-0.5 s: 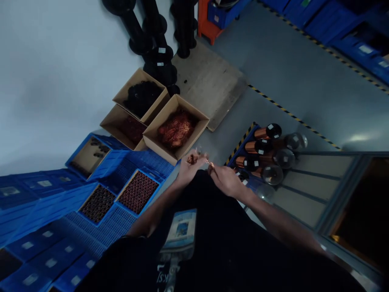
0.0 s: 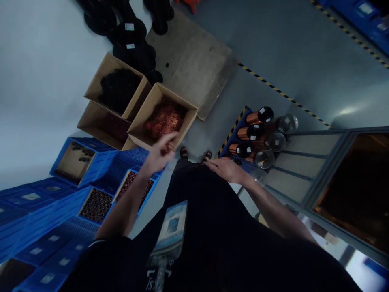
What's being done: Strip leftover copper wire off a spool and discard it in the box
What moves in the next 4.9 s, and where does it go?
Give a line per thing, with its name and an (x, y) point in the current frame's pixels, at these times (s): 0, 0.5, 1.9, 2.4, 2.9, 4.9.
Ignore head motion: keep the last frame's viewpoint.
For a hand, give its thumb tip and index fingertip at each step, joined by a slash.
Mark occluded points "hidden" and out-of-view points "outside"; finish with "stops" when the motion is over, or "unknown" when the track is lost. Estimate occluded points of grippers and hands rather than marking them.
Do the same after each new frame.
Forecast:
bundle of copper wire: (170, 148) (195, 171) (166, 99) hidden hidden hidden
left hand: (179, 153)/(179, 144) (193, 139)/(187, 152) (165, 119)/(160, 110) unknown
right hand: (203, 164)/(209, 172) (215, 166)/(217, 172) (203, 178)/(204, 180) (197, 160)/(199, 158) (201, 150)/(200, 149) (197, 156)/(194, 162)

